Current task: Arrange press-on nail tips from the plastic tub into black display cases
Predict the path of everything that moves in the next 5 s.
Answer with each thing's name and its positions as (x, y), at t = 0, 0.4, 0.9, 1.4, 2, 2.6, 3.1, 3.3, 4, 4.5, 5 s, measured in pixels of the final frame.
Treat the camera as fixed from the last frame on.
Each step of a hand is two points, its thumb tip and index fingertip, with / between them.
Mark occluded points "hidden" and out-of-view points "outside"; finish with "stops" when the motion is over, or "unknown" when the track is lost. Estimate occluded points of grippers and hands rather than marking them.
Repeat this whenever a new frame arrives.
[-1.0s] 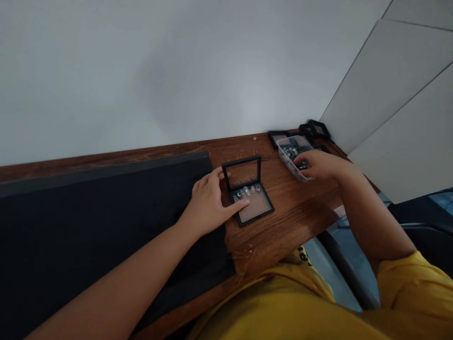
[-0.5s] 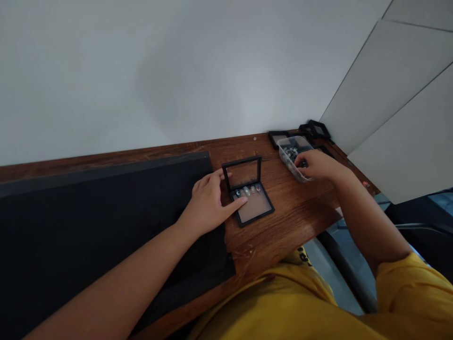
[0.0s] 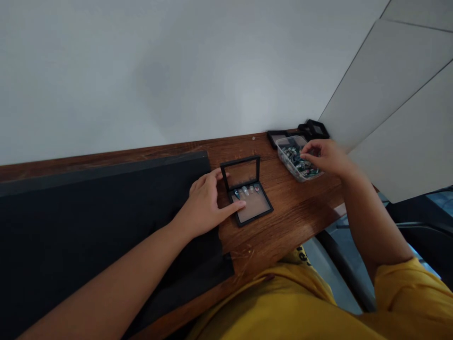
clear strip of glittery nail tips: (301, 157) (272, 168) (247, 192) (249, 190) (255, 179) (248, 193) (251, 188) (257, 181) (261, 180) (259, 183) (255, 193)
left hand: (244, 200)/(227, 172) (244, 201)/(206, 156) (246, 203)/(240, 193) (240, 198)/(245, 199) (241, 197)/(243, 195) (248, 203)/(247, 195) (241, 197)/(242, 202) (239, 197)/(241, 204) (244, 210)/(243, 218) (243, 207)/(243, 214) (238, 198)/(241, 180)
right hand: (301, 156)/(303, 157) (272, 168)/(278, 171) (248, 189)/(251, 194) (250, 188)/(252, 193) (253, 180)/(258, 184) (248, 193)/(252, 195) (251, 186)/(255, 189) (256, 177)/(261, 181) (257, 175)/(263, 180) (256, 176)/(262, 181) (248, 190)/(256, 191)

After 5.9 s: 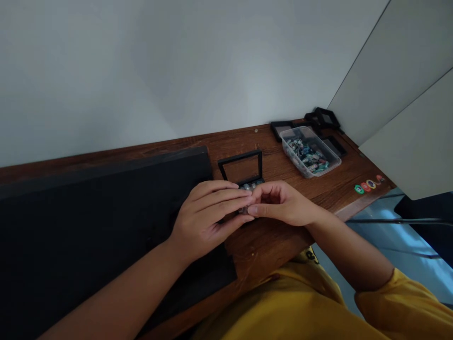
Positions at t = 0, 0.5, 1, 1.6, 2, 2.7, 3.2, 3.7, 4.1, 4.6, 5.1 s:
clear strip of glittery nail tips: (246, 204) (265, 178) (263, 180) (254, 199) (250, 205) stops
dark glossy press-on nail tip: hidden (246, 199) (241, 200) (215, 207) hidden hidden (202, 210) (203, 213) (203, 216) (199, 218) (203, 220)
left hand: (249, 209)/(252, 201) (251, 206)/(246, 198) (243, 198)/(239, 199) (218, 210)/(221, 206) (210, 209)/(212, 202) (205, 209)/(204, 208) (196, 208)/(196, 211) (199, 212)/(199, 215) (193, 211)/(197, 218) (188, 215)/(192, 219) (185, 218)/(191, 227)
right hand: (244, 215)/(251, 215) (256, 176)/(266, 177) (258, 176)/(262, 179) (254, 194)/(257, 196) (249, 204)/(254, 208) (256, 197)/(257, 200) (259, 194)/(256, 195) (259, 189)/(257, 192) stops

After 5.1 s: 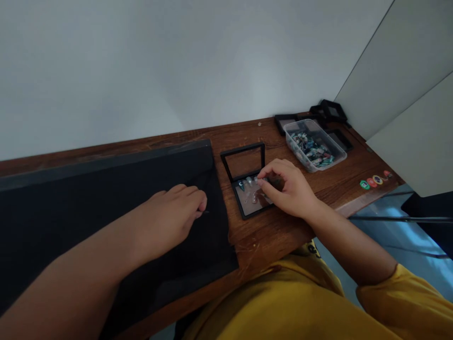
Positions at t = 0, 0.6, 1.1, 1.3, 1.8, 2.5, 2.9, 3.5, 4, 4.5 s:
left hand: (189, 209)/(195, 217) (192, 208)/(198, 217) (194, 210)/(196, 221) (212, 200)/(223, 197) (250, 198)/(245, 189) (253, 200)/(249, 193) (253, 200)/(251, 204) (259, 206)/(257, 195) (262, 210)/(266, 197) (259, 203)/(266, 193)
right hand: (260, 181)/(259, 183) (262, 179)/(261, 180) (263, 178)/(261, 176) (263, 177)/(262, 176) (251, 197)/(254, 192) (251, 194)/(249, 198) (249, 202)/(248, 205) (254, 204)/(250, 207) (255, 210)/(252, 210) (259, 205)/(257, 207)

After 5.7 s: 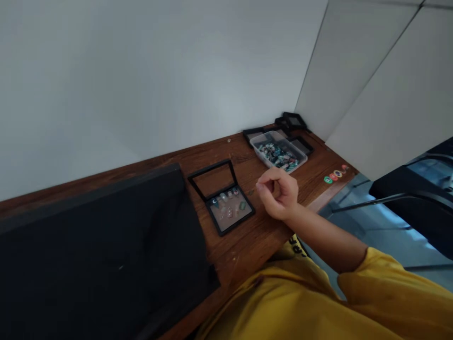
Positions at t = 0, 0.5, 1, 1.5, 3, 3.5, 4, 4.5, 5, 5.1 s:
right hand: (260, 184)/(260, 187) (258, 180)/(258, 181) (236, 213)/(244, 207) (239, 212)/(240, 211) (244, 195)/(242, 200) (242, 201)/(235, 210) (246, 206)/(236, 209) (245, 205)/(238, 206) (242, 218)/(239, 210) (247, 215)/(239, 212)

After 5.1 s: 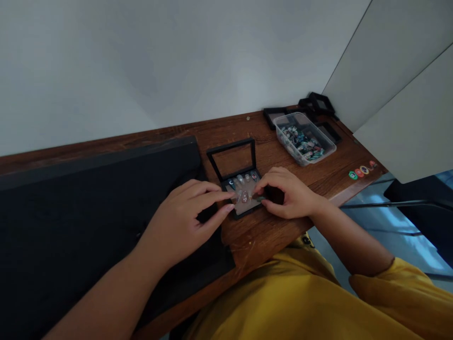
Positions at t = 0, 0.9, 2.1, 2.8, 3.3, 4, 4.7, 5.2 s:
green press-on nail tip: (260, 199) (256, 193) (252, 191) (253, 188) (254, 188) (251, 191) (248, 194) (248, 194)
left hand: (230, 202)/(236, 196) (228, 201)/(234, 193) (236, 202)/(233, 188) (234, 202)/(236, 193) (235, 201)/(234, 195) (232, 201)/(228, 200) stops
right hand: (264, 201)/(256, 196) (256, 197)/(255, 190) (251, 195)/(248, 189) (252, 192)/(254, 189) (253, 187)/(259, 188) (247, 199)/(249, 197) (273, 177)/(264, 177) (267, 178)/(266, 174)

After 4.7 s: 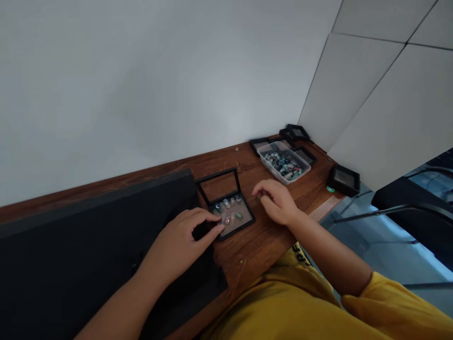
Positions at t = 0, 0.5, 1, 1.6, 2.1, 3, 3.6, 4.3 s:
left hand: (224, 222)/(220, 222) (224, 221)/(220, 222) (224, 222)/(221, 221) (223, 223)/(221, 221) (223, 222)/(221, 222) (223, 223)/(222, 221) (223, 221)/(221, 223) (229, 220)/(229, 217)
right hand: (259, 197)/(251, 197) (255, 199)/(255, 195) (250, 201)/(252, 203) (250, 205)/(246, 210) (250, 207)/(244, 214) (247, 206)/(241, 211) (246, 207)/(238, 209) (244, 210)/(239, 209)

